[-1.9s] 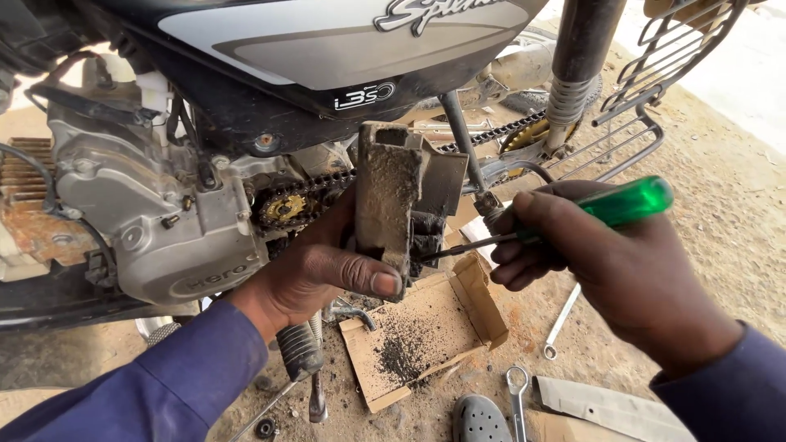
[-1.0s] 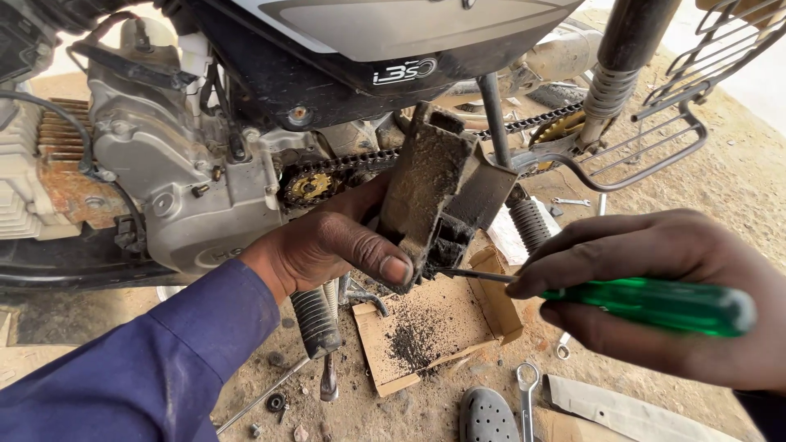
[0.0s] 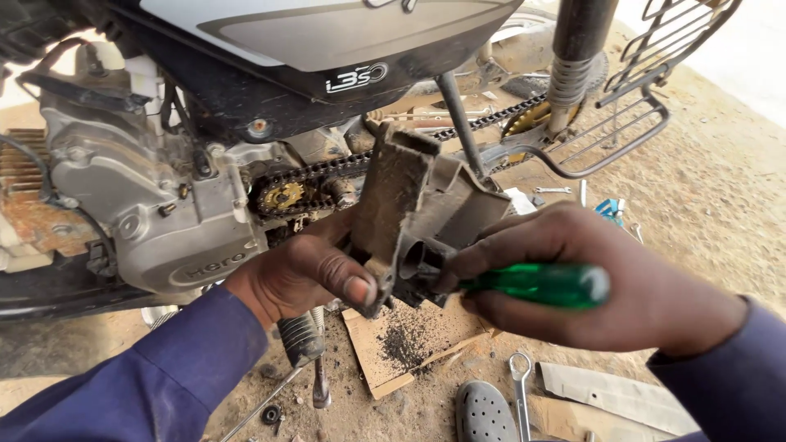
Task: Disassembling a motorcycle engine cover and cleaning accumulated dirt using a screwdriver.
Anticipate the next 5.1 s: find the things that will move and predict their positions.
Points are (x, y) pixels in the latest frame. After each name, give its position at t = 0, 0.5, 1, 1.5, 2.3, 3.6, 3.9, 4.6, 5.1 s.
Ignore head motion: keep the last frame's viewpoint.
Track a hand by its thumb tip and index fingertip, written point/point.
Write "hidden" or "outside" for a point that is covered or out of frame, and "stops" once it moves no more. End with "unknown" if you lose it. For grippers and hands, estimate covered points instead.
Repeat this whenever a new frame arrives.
grimy grey metal engine cover: (418, 215) (405, 204) (412, 209) (421, 212) (419, 210) (420, 218) (415, 217) (402, 208) (411, 215)
green-handled screwdriver: (491, 280) (552, 282) (538, 284) (520, 283) (490, 288) (534, 277) (538, 279) (562, 258) (548, 244)
left hand: (368, 290)/(421, 235) (356, 275)/(415, 214) (359, 283)/(416, 199) (365, 278)/(422, 220) (378, 272)/(430, 214) (369, 270)/(417, 225) (369, 272)/(416, 217) (349, 266)/(401, 213) (352, 275)/(418, 210)
right hand: (493, 317)/(454, 292) (535, 319)/(502, 307) (521, 319)/(481, 300) (504, 317)/(466, 300) (487, 319)/(448, 295) (519, 311)/(486, 296) (523, 315)/(483, 301) (545, 294)/(521, 277) (526, 274)/(507, 258)

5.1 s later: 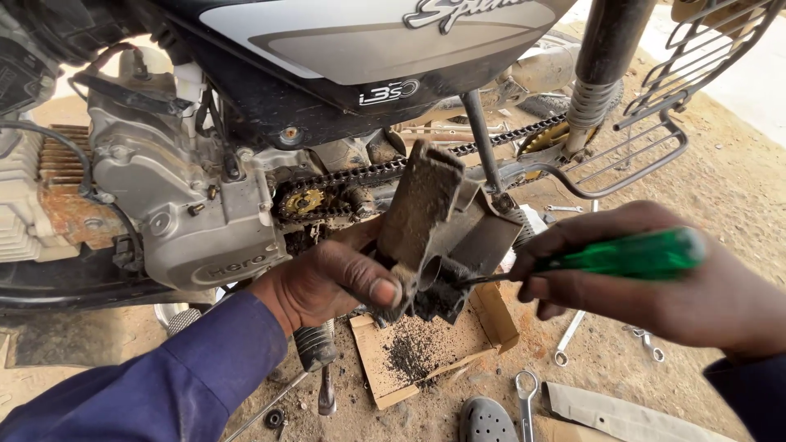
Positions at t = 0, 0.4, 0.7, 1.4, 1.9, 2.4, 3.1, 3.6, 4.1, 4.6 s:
grimy grey metal engine cover: (440, 228) (434, 224) (442, 235) (431, 216) (430, 204) (429, 196) (443, 214) (428, 218) (437, 230) (429, 219)
green-handled screwdriver: (571, 262) (537, 271) (562, 266) (579, 229) (587, 216) (616, 211) (572, 242) (589, 232) (589, 228) (582, 218)
left hand: (384, 283)/(444, 223) (378, 269)/(408, 254) (385, 283)/(423, 263) (382, 263)/(409, 245) (384, 251)/(418, 223) (384, 255)/(411, 237) (404, 265)/(434, 233) (408, 282)/(432, 193) (424, 306)/(442, 193) (426, 285)/(430, 183)
right hand: (549, 291)/(529, 274) (526, 302)/(498, 281) (541, 296)/(519, 280) (558, 223)/(542, 217) (563, 221)/(548, 213) (586, 223)/(565, 218) (557, 251)/(530, 243) (566, 229)/(543, 234) (565, 225)/(545, 238) (559, 217)/(535, 227)

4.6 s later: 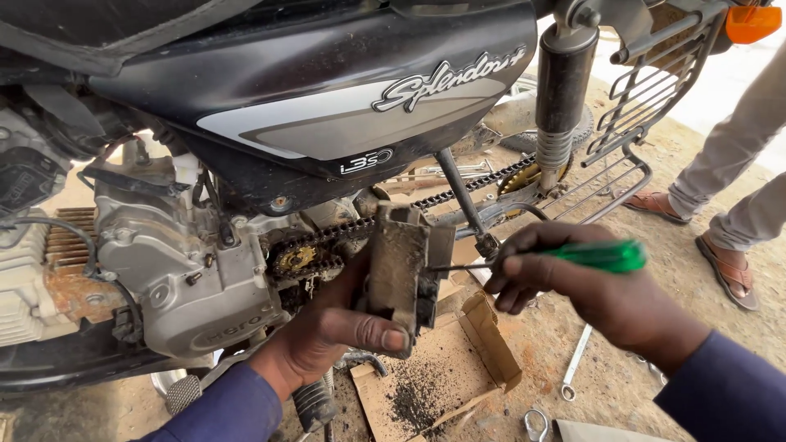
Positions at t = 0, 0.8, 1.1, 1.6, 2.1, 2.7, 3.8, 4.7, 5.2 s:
grimy grey metal engine cover: (403, 273) (450, 312) (454, 310) (420, 268) (414, 279) (413, 284) (417, 292) (406, 286) (424, 295)
green-handled screwdriver: (538, 260) (607, 216) (590, 241) outside (472, 239) (465, 279) (474, 265) (475, 269) (476, 272)
left hand: (400, 338)/(404, 237) (447, 396)/(413, 253) (448, 394)/(412, 251) (439, 300)/(436, 285) (425, 333)/(416, 275) (414, 312)/(417, 294) (414, 324)/(416, 312) (426, 294)/(412, 256) (427, 332)/(416, 307)
right hand: (516, 262)/(499, 271) (685, 201)/(560, 187) (572, 245)/(555, 209) (761, 154)/(754, 128) (522, 287)/(484, 245) (511, 315)/(478, 292) (514, 304)/(490, 288) (482, 292)/(496, 313) (482, 292)/(497, 327)

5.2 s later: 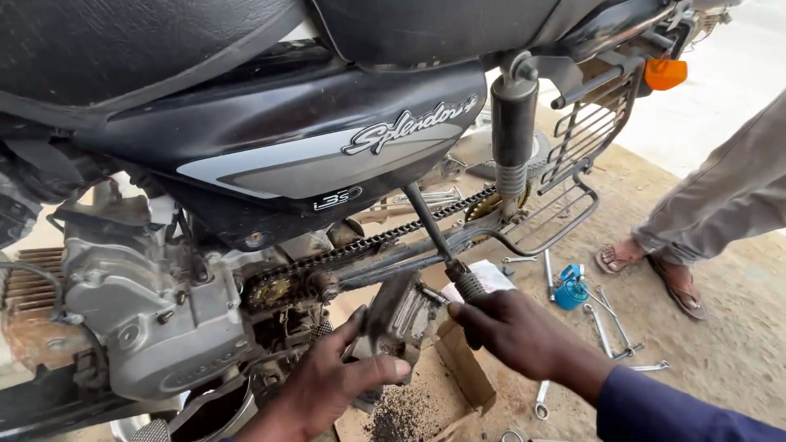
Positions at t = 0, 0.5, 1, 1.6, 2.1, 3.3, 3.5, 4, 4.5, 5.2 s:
grimy grey metal engine cover: (393, 327) (394, 321) (388, 302) (390, 314) (386, 318) (389, 312) (389, 317) stops
green-handled screwdriver: (442, 300) (441, 313) (447, 320) (437, 311) (434, 314) (447, 292) (452, 276) (450, 307) (453, 293) (447, 309)
left hand: (395, 365)/(387, 339) (395, 361)/(391, 347) (393, 344)/(382, 336) (392, 353)/(390, 340) (388, 353)/(383, 347) (387, 359)/(383, 347) (395, 361)/(390, 344) (396, 357)/(389, 339) (399, 359)/(387, 338) (399, 366)/(389, 344)
right hand: (449, 320)/(466, 353) (446, 315)/(468, 353) (457, 322)/(476, 350) (450, 311)/(492, 358) (450, 313)/(496, 359) (458, 303)/(482, 335) (464, 293)/(483, 330) (454, 323)/(485, 355) (455, 319)/(489, 356) (451, 331)/(489, 366)

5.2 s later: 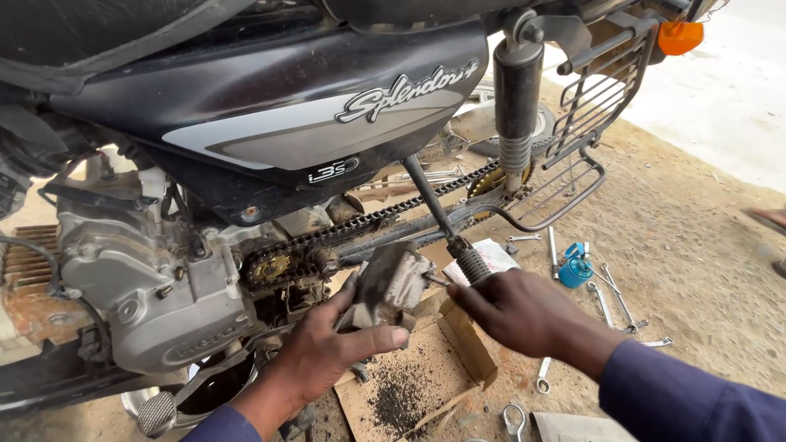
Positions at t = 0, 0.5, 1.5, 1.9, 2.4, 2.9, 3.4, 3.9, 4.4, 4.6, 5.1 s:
grimy grey metal engine cover: (388, 293) (391, 297) (402, 315) (402, 321) (414, 336) (413, 339) (411, 323) (404, 323) (381, 312) (387, 305) (384, 334)
green-handled screwdriver: (443, 284) (455, 325) (435, 337) (445, 345) (438, 349) (447, 356) (455, 344) (452, 347) (435, 342) (437, 328) (435, 316)
left hand: (394, 338)/(386, 319) (401, 343)/(384, 320) (412, 346)/(385, 324) (426, 364)/(364, 305) (434, 367)/(382, 337) (426, 366)/(381, 349) (417, 345)/(373, 322) (400, 329)/(375, 328) (388, 311)/(384, 322) (394, 314)/(373, 310) (384, 301)/(390, 337)
right hand: (447, 305)/(485, 339) (454, 325)/(502, 353) (456, 342)/(476, 357) (464, 345)/(496, 363) (462, 345)/(490, 365) (473, 347)/(498, 364) (475, 346)/(505, 358) (466, 348)/(505, 371) (453, 344)/(488, 364) (452, 330)/(481, 353) (441, 324)/(479, 353)

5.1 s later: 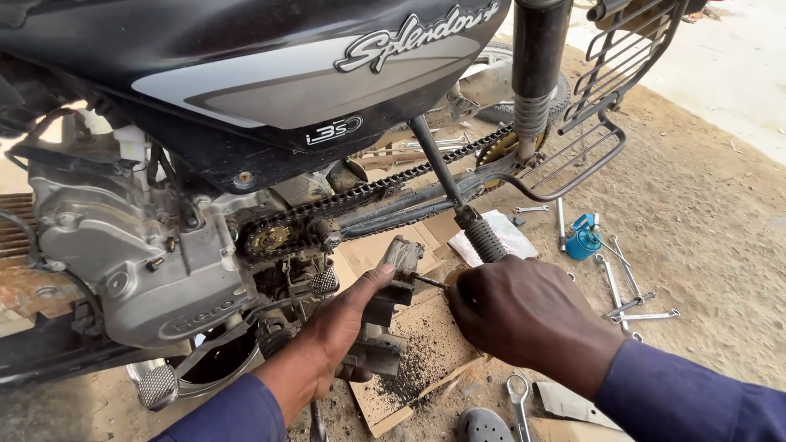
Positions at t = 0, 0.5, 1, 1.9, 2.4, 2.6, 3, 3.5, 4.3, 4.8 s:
grimy grey metal engine cover: (387, 304) (384, 301) (413, 264) (424, 268) (412, 259) (415, 258) (409, 247) (414, 250) (411, 254) (405, 252)
green-handled screwdriver: (442, 286) (457, 278) (513, 322) (429, 312) (429, 294) (451, 316) (451, 307) (427, 299) (430, 293) (485, 299)
left hand: (387, 270)/(392, 308) (377, 266)/(387, 302) (375, 280)/(403, 274) (388, 295)/(412, 269) (379, 272)/(411, 282) (381, 279)/(407, 268) (379, 280)/(401, 244) (382, 277)/(407, 255) (379, 278)/(407, 258) (354, 273)/(393, 277)
right hand: (449, 294)/(489, 325) (471, 285)/(492, 303) (513, 336)/(479, 323) (489, 314)/(450, 315) (475, 313)/(468, 328) (504, 314)/(493, 327) (501, 309)/(482, 321) (475, 302)/(467, 316) (476, 300)/(455, 301) (479, 307)/(465, 297)

